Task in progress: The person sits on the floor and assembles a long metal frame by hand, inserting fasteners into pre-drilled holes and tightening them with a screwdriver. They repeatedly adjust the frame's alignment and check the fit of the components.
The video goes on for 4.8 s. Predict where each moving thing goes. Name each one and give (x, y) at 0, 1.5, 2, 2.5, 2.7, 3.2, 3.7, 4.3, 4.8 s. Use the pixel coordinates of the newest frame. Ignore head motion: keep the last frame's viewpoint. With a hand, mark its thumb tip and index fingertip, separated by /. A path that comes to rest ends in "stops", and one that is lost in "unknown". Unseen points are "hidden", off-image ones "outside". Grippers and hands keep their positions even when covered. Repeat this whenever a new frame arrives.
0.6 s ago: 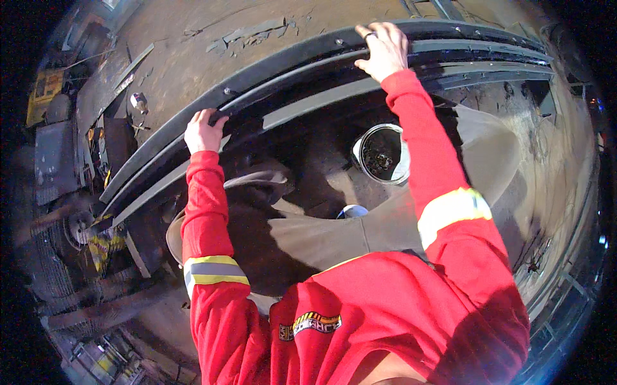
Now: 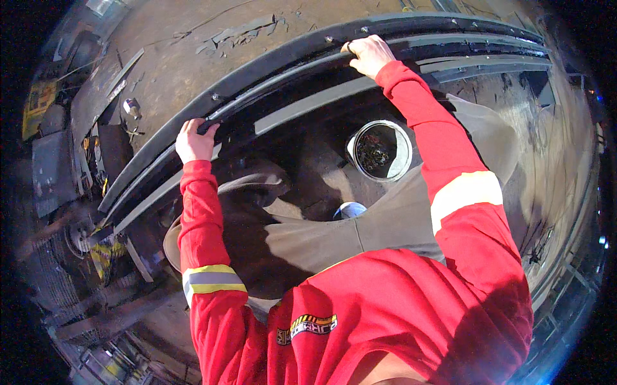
small metal fasteners: hidden hidden hidden hidden hidden (376, 156) (375, 157) (357, 140) (346, 139)
left hand: (216, 125)/(203, 121) (248, 55)/(245, 50) (251, 59)/(247, 56) (259, 64)/(255, 60) (263, 65)/(260, 61) (286, 84)/(282, 78) (329, 115)/(325, 109) (351, 123)/(369, 137) (357, 144)/(352, 142)
right hand: (352, 60)/(343, 50) (369, 152)/(369, 150) (363, 155)/(363, 153) (373, 162)/(374, 160) (371, 161)/(371, 160) (368, 155)/(366, 159) (369, 156)/(366, 158) (366, 152)/(358, 137) (384, 150)/(382, 139)

